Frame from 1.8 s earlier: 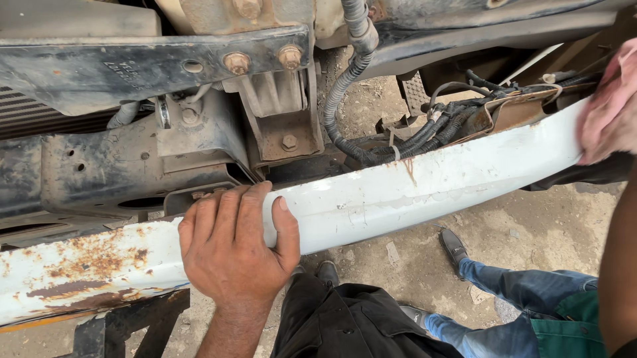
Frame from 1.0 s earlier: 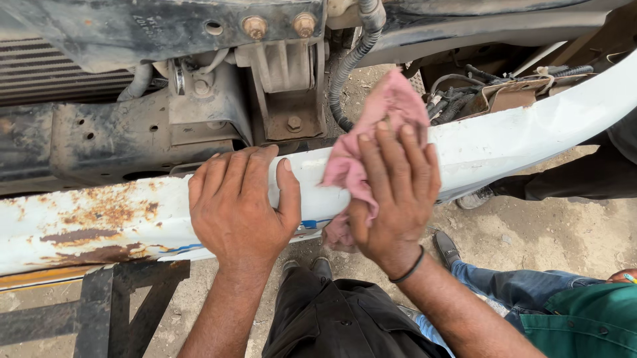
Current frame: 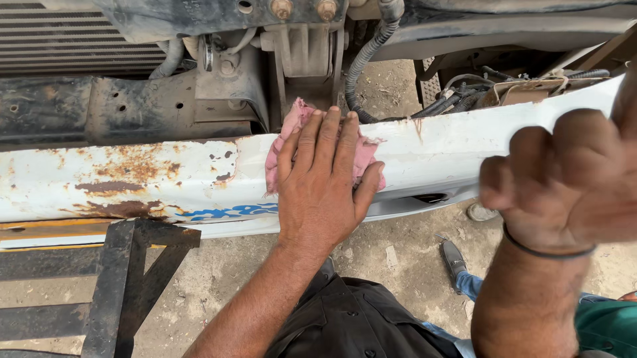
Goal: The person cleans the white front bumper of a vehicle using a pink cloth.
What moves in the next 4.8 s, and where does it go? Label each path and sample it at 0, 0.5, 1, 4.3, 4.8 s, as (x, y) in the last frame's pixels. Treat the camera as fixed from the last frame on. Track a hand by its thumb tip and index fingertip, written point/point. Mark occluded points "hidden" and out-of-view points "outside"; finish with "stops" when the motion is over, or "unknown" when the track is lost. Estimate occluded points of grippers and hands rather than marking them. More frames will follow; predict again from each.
pink cloth: (314, 149) (318, 149) (331, 163) (295, 171) (288, 168)
left hand: (380, 167)/(350, 118) (378, 162)/(349, 117) (368, 173)/(345, 132) (296, 158)/(270, 151) (302, 150)/(271, 150)
right hand: (615, 128)/(502, 53) (393, 108)/(403, 99) (392, 123)/(405, 128) (404, 123)/(413, 129) (377, 185)/(383, 151)

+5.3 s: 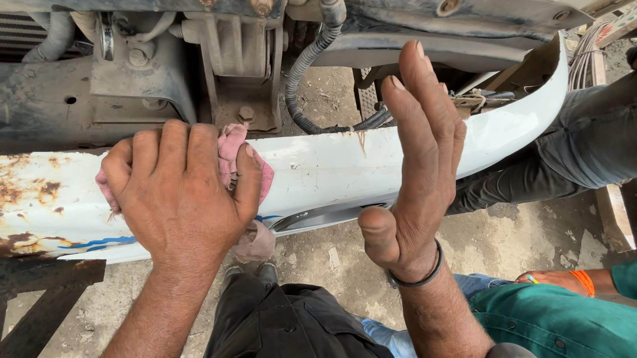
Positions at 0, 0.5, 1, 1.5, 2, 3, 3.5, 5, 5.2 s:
pink cloth: (231, 174) (234, 171) (226, 125) (323, 147) (389, 140) (307, 266) (319, 233) (460, 146) (455, 139)
left hand: (244, 149)/(207, 143) (248, 154)/(211, 146) (243, 140)/(249, 124) (390, 195)/(397, 186) (415, 60)/outside (305, 261)/(300, 254) (255, 217)/(274, 188) (246, 141)/(210, 142) (247, 143)/(211, 141)
right hand: (368, 215)/(390, 99) (281, 159)/(307, 113) (285, 153)/(311, 116) (285, 158)/(310, 120) (301, 156)/(324, 126) (287, 157)/(315, 123) (297, 255)/(294, 231) (517, 136)/(492, 124) (449, 135)/(475, 125)

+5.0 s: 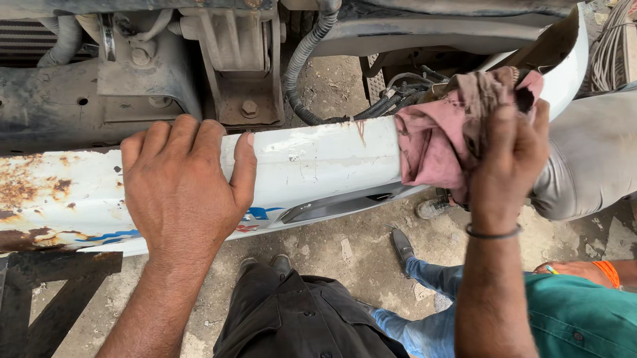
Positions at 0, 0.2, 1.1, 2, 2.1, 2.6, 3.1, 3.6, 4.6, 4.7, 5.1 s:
pink cloth: (463, 129) (458, 123) (352, 119) (293, 129) (290, 126) (410, 136) (532, 97) (489, 106) (286, 139) (284, 139) (286, 164)
left hand: (245, 136)/(211, 139) (245, 137)/(212, 137) (251, 133)/(225, 128) (238, 142)/(224, 142) (242, 148)/(224, 141) (248, 146)/(227, 129) (246, 142)/(227, 131) (250, 140)/(230, 131) (284, 180)/(268, 125) (273, 178)/(268, 124) (296, 174)/(262, 118)
right hand: (520, 115)/(496, 104) (451, 119)/(477, 106) (323, 127)/(340, 105) (255, 152)/(262, 121) (261, 159)/(265, 124) (390, 159)/(396, 131) (530, 114)/(530, 91) (475, 121)/(486, 99) (231, 191)/(244, 139) (235, 197)/(241, 140) (320, 121)/(325, 102)

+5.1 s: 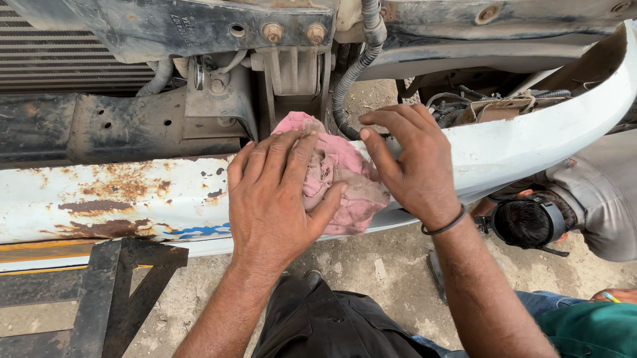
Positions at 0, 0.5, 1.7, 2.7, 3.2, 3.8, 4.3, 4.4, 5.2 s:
pink cloth: (328, 174) (341, 167) (380, 145) (570, 104) (610, 62) (563, 103) (392, 152) (370, 156) (578, 99)
left hand: (337, 182)/(308, 134) (351, 176)/(342, 137) (387, 148)/(367, 102) (316, 147)/(289, 147) (316, 148)/(290, 145) (317, 146)/(291, 141) (314, 149)/(292, 144) stops
right hand: (358, 135)/(363, 118) (370, 116)/(370, 109) (400, 179)/(391, 105) (566, 105)/(566, 85) (614, 46)/(616, 35) (557, 95)/(568, 80) (370, 178)/(374, 142) (345, 186)/(345, 154) (585, 106)/(585, 80)

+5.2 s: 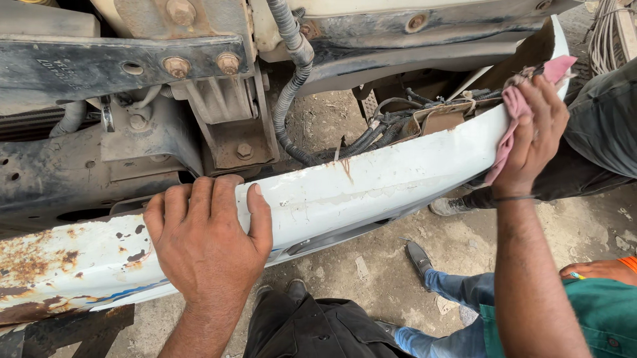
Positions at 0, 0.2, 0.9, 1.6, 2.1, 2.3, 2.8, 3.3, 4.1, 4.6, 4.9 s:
pink cloth: (523, 104) (541, 102) (338, 182) (472, 139) (309, 197) (308, 200) (263, 206) (291, 205) (287, 215) (412, 174) (415, 168)
left hand: (252, 190)/(229, 184) (253, 191)/(230, 185) (249, 195)/(229, 185) (132, 209)/(126, 219) (135, 208)/(128, 215) (138, 210)/(136, 217) (160, 265)/(134, 229) (164, 271)/(135, 238) (149, 279)/(119, 253) (152, 274)/(121, 247) (141, 284)/(111, 254)
right hand: (529, 112)/(527, 84) (538, 101)/(558, 74) (324, 215)/(319, 187) (468, 154)/(468, 129) (291, 231)/(285, 200) (288, 228)/(283, 200) (247, 239)/(239, 208) (286, 225)/(276, 196) (278, 248)/(269, 217) (397, 188)/(393, 167) (399, 192)/(392, 166)

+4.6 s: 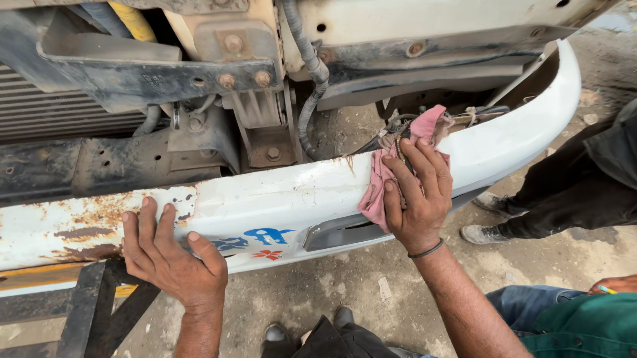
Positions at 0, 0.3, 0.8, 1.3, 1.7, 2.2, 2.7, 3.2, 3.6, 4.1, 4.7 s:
pink cloth: (403, 164) (406, 159) (386, 162) (322, 183) (227, 197) (207, 185) (421, 157) (540, 97) (567, 63) (524, 102) (314, 176)
left hand: (193, 230)/(174, 208) (186, 236)/(167, 211) (192, 232)/(173, 208) (174, 216)/(174, 209) (184, 226)/(185, 209) (170, 239)/(164, 194) (194, 213)/(190, 192) (211, 210)/(206, 193) (218, 210)/(210, 193) (218, 209)/(217, 188) (221, 213)/(222, 193)
right hand: (390, 176)/(387, 158) (390, 178)/(387, 157) (373, 178)/(372, 158) (306, 198)/(307, 175) (207, 218)/(203, 195) (191, 235)/(181, 206) (407, 172)/(405, 149) (537, 97)/(541, 77) (573, 44)/(570, 37) (513, 99)/(529, 79) (296, 198)/(303, 160)

